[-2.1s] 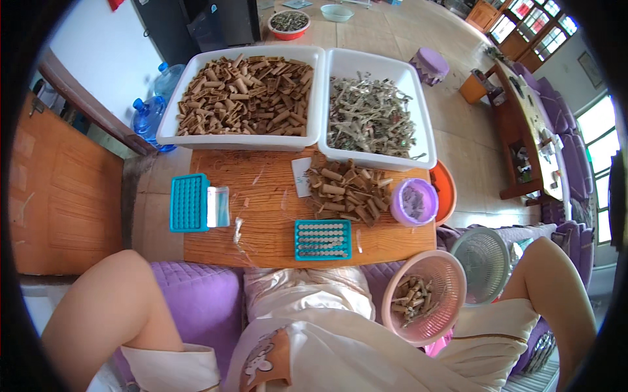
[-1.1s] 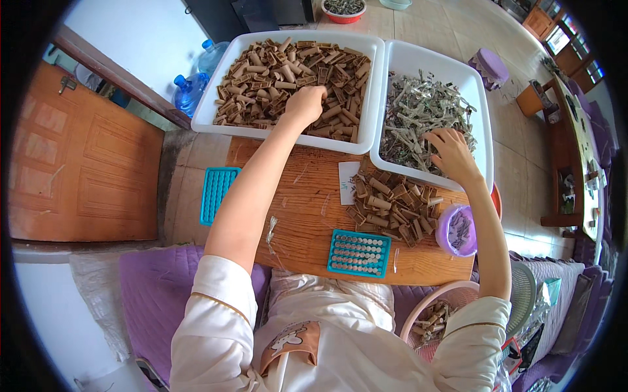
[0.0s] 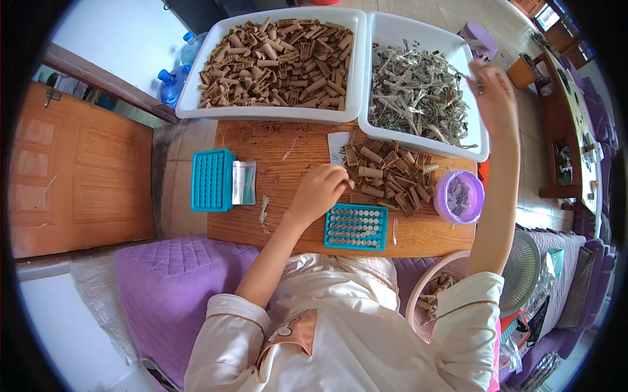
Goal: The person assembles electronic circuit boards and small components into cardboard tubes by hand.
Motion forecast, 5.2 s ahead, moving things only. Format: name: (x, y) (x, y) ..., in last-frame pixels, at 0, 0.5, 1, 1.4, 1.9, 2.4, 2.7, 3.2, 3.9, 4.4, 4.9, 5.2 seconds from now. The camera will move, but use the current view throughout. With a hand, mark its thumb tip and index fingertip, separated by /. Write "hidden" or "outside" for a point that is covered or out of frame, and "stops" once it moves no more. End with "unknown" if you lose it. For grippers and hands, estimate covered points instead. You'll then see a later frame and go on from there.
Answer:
brown half-tube shell: (350, 183) (340, 212) (330, 242) (326, 244) (319, 237) (309, 234) (313, 239) (309, 259) hidden hidden hidden hidden
small circuit board with silver wire bundle: hidden hidden (470, 101) (440, 128) (338, 219) (362, 242) (362, 244) (367, 243) (384, 233) (356, 238) (338, 213) (370, 218)
small circuit board with silver wire bundle: hidden hidden hidden hidden hidden (316, 211) (308, 200) (335, 234) (343, 233) (308, 239) (349, 313) (334, 256)
left hand: (343, 184)/(345, 179) (323, 219)/(326, 207) (332, 250)/(338, 239) (344, 246)/(339, 226) (348, 231)/(341, 215) (330, 237)/(331, 228) (339, 238)/(335, 214) (332, 244)/(323, 241) (333, 236)/(342, 229) (331, 272)/(321, 272) (338, 300)/(338, 304) (341, 291)/(342, 292)
right hand: (484, 72)/(480, 70) (473, 85)/(467, 87) (481, 95)/(478, 94) (454, 114)/(444, 113) (353, 235)/(345, 216) (360, 249)/(366, 232) (361, 250)/(365, 235) (373, 251)/(377, 238) (403, 242)/(399, 224) (374, 223)/(364, 215) (342, 215)/(334, 202) (369, 220)/(363, 209)

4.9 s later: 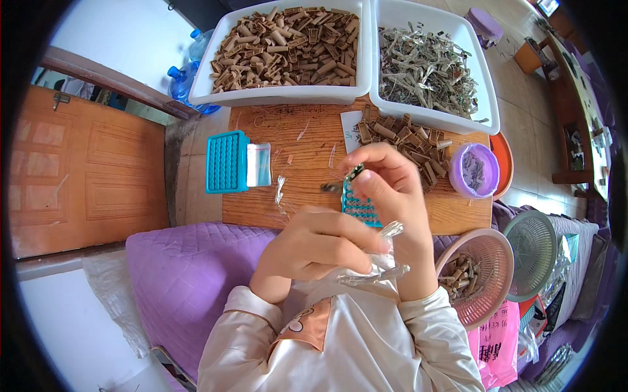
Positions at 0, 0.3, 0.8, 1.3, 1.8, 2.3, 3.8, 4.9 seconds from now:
brown half-tube shell: hidden hidden (304, 199) (317, 180) (333, 203) (289, 182) (351, 228) (337, 218)
small circuit board with silver wire bundle: (356, 173) (389, 172) (423, 152) (426, 165) (418, 161) (423, 180) (361, 229) (338, 217)
small circuit board with silver wire bundle: (373, 269) (354, 202) (349, 181) (347, 171) (367, 206) (297, 154) stops
left hand: (359, 265)/(359, 269) (362, 253)/(363, 253) (332, 198)/(334, 193) (336, 174)/(339, 172) (351, 203)/(355, 197) (298, 170)/(284, 162) (350, 244)/(351, 207) (333, 224)/(332, 193)
right hand: (360, 176)/(351, 163) (388, 174)/(381, 160) (444, 155)/(439, 134) (441, 168)/(443, 148) (422, 165)/(426, 151) (428, 183)/(430, 167) (362, 237)/(371, 233) (358, 229)/(363, 209)

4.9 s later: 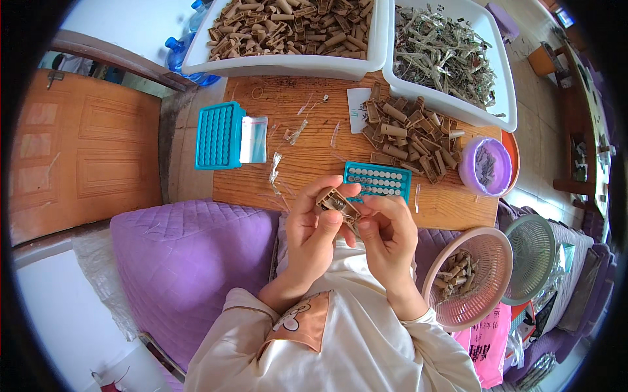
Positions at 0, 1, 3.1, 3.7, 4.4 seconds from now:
brown half-tube shell: (339, 207) (351, 209) (371, 215) (372, 219) (378, 211)
small circuit board with silver wire bundle: (339, 206) (352, 209) (371, 209) (373, 214) (378, 209)
left hand: (335, 214)/(335, 177) (350, 217)/(351, 189) (372, 215)/(380, 204) (374, 220)/(382, 209) (379, 216)/(385, 202)
right hand: (361, 219)/(368, 199) (369, 213)/(370, 187) (403, 218)/(406, 210) (393, 223)/(397, 212) (400, 218)/(411, 209)

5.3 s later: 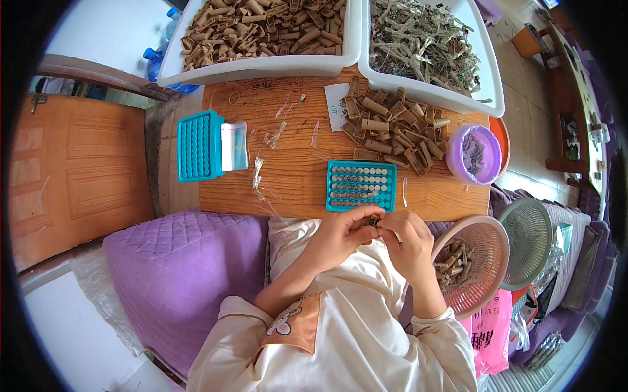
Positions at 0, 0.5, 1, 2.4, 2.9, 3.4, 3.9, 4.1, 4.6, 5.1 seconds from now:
brown half-tube shell: (374, 221) (373, 228) (357, 201) (352, 210) (320, 194) (341, 200) (372, 213) (374, 218) (375, 226) (376, 225)
small circuit board with silver wire bundle: (374, 221) (373, 228) (357, 193) (365, 181) (349, 187) hidden hidden hidden hidden hidden
brown half-tube cover: (426, 155) (426, 155) (426, 155) (356, 214) (324, 200) (345, 205) (377, 218) (376, 223) (375, 232) (376, 232)
left hand: (376, 233)/(382, 212) (372, 236)/(383, 227) (353, 196)/(363, 182) (355, 227)/(367, 203) (298, 190)/(336, 174) (327, 196)/(354, 188) (354, 197)/(380, 194) (355, 201)/(384, 201) (360, 212)/(386, 206) (370, 210)/(389, 211)
right hand: (385, 227)/(391, 223) (397, 205)/(404, 185) (424, 176)/(430, 165) (345, 227)/(350, 206) (477, 157)/(479, 151) (476, 149)/(476, 146) (435, 189)/(438, 185) (395, 208)/(401, 202) (400, 215)/(402, 212) (395, 217)/(396, 212)

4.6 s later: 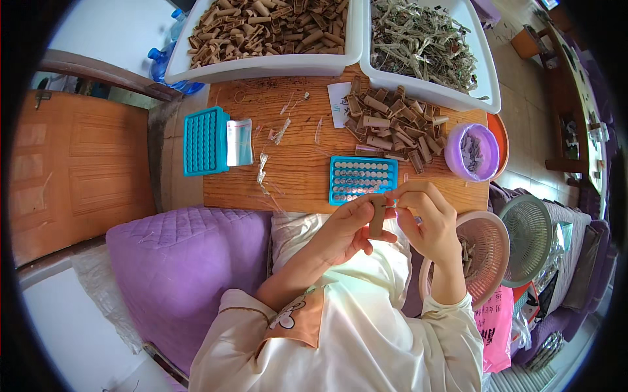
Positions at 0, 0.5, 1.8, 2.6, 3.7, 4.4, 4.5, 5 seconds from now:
small circuit board with silver wire bundle: (281, 130) (281, 130) hidden (282, 120) (331, 182) (362, 192) (355, 177) (336, 177)
brown half-tube shell: hidden hidden hidden hidden (324, 133) (379, 166) (375, 164) (348, 172)
left hand: (363, 203)/(388, 198) (372, 201)/(390, 203) (298, 99)/(308, 87) (285, 110)/(285, 98) (332, 190)/(323, 174) (368, 208)/(354, 185) (360, 195)/(344, 173) (334, 184)/(315, 168)
right hand: (402, 205)/(403, 201) (396, 208)/(397, 203) (471, 220)/(469, 203) (304, 41)/(314, 34) (328, 137)/(326, 133) (382, 166)/(377, 167) (377, 169)/(373, 170) (351, 179)/(346, 183)

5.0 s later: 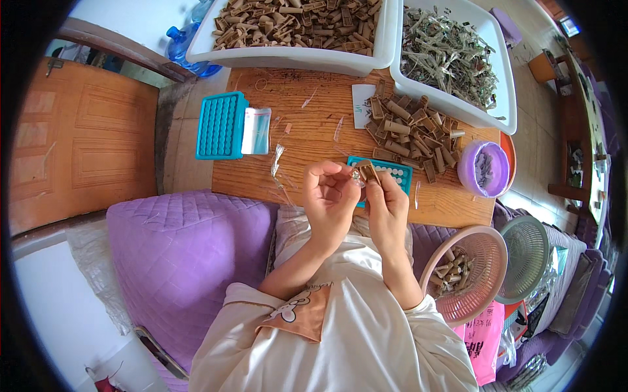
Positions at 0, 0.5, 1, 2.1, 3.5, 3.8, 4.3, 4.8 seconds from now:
small circuit board with silver wire bundle: (356, 177) (354, 175) (337, 173) (349, 180) (368, 191) (369, 192) (371, 194) (380, 203)
brown half-tube shell: (368, 173) (355, 176) (337, 173) (348, 180) (368, 193) (369, 196) (371, 203) (380, 207)
left hand: (354, 184)/(338, 166) (353, 179)/(351, 150) (333, 179)/(341, 158) (345, 184)/(346, 161) (371, 201)/(375, 181) (368, 201)/(377, 189) (372, 197)/(380, 185) (381, 211)/(387, 191)
right hand: (370, 181)/(364, 185) (355, 188)/(356, 194) (351, 188)/(356, 178) (356, 190)/(364, 158) (380, 203)/(382, 199) (411, 187)/(415, 178) (415, 183)/(421, 173) (388, 208)/(401, 204)

